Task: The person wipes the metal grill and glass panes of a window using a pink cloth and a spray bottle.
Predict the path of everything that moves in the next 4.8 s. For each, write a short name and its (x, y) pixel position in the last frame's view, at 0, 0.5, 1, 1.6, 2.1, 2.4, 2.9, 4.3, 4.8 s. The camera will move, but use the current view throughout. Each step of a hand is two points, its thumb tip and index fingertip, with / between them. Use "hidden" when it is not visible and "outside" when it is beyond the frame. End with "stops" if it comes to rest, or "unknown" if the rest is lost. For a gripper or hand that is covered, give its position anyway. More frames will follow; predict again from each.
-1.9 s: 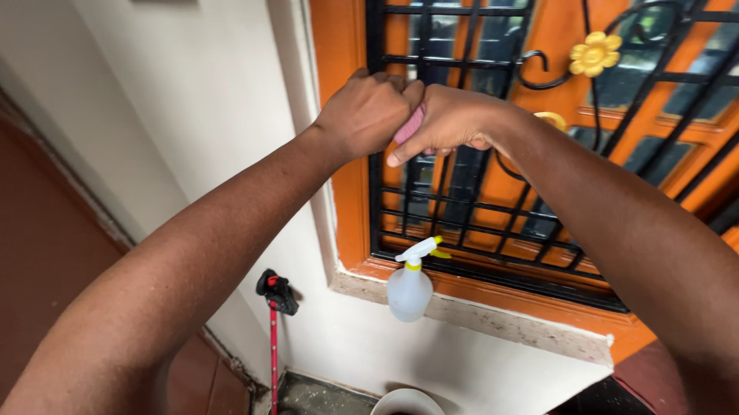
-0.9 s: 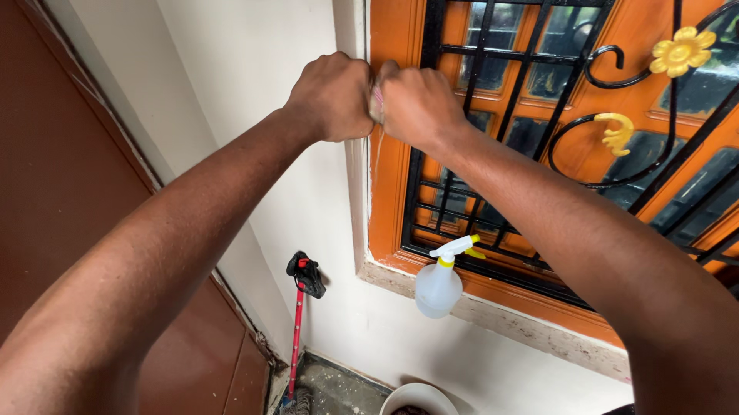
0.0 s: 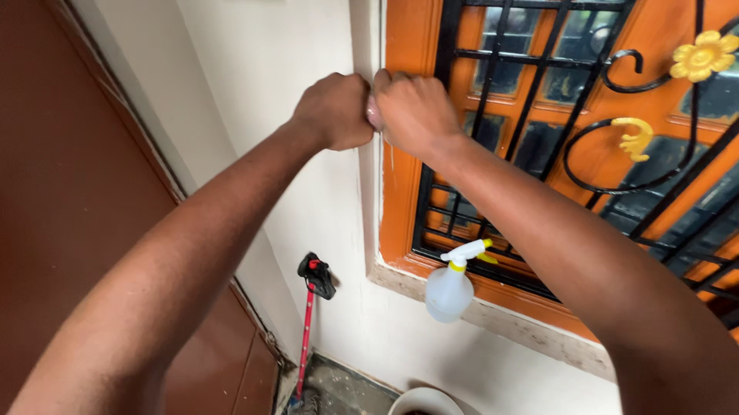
pink cloth: (373, 112) (384, 117) (369, 131) (363, 124) (361, 124) (359, 125) (361, 125) (377, 113) (358, 135)
left hand: (364, 134)/(358, 122) (374, 108)/(398, 55) (347, 129)/(354, 113) (345, 130)/(348, 120) (342, 134)/(345, 129) (340, 137)/(343, 131) (348, 141)/(347, 135) (355, 131)/(368, 89) (333, 130)/(338, 122)
right hand: (392, 115)/(391, 90) (376, 135)/(383, 127) (374, 156)/(379, 150) (389, 127)/(381, 106) (386, 120)/(380, 99) (380, 119)/(377, 103) (376, 120)/(380, 110) (362, 162)/(377, 152) (362, 146)/(376, 139)

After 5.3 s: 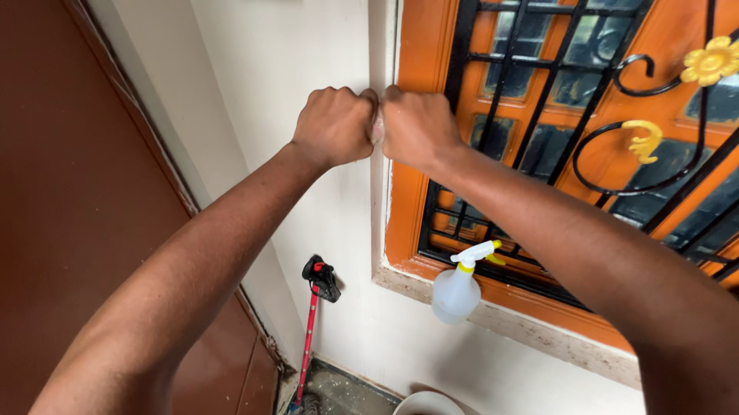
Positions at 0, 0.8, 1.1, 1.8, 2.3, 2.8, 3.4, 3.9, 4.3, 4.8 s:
pink cloth: (378, 127) (399, 123) (424, 120) (483, 122) (481, 159) (474, 208) (491, 185) (509, 76) (505, 83) (502, 79)
white spray bottle with yellow nozzle: (456, 289) (456, 289) (456, 289) (456, 289) (456, 289) (458, 286) (481, 294) (585, 238) (634, 214) (637, 196)
left hand: (358, 127)/(362, 117) (402, 160)/(392, 131) (425, 147)/(426, 120) (454, 110)/(482, 87) (461, 169)/(469, 141) (459, 220)/(455, 194) (478, 202)/(480, 164) (503, 95)/(500, 56) (503, 98)/(486, 64) (509, 92)/(483, 61)
right hand: (404, 131)/(401, 110) (423, 115)/(426, 102) (450, 118)/(441, 97) (513, 171)/(508, 158) (515, 265)/(520, 250) (451, 268)/(502, 250) (486, 259)/(503, 240) (562, 195)/(562, 159) (586, 172)/(570, 139) (594, 165)/(580, 119)

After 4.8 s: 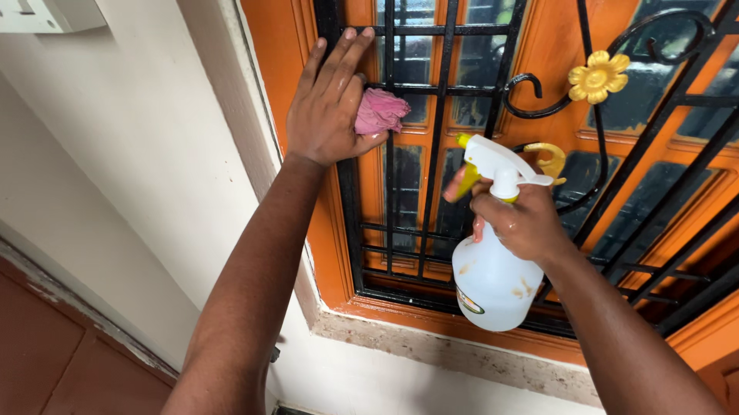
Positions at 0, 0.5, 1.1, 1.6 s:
pink cloth: (380, 112) (375, 112) (368, 102) (372, 106)
white spray bottle with yellow nozzle: (497, 256) (486, 247) stops
right hand: (478, 200)/(459, 151) (462, 195)/(445, 183) (454, 193)/(438, 179) (450, 185)/(439, 175)

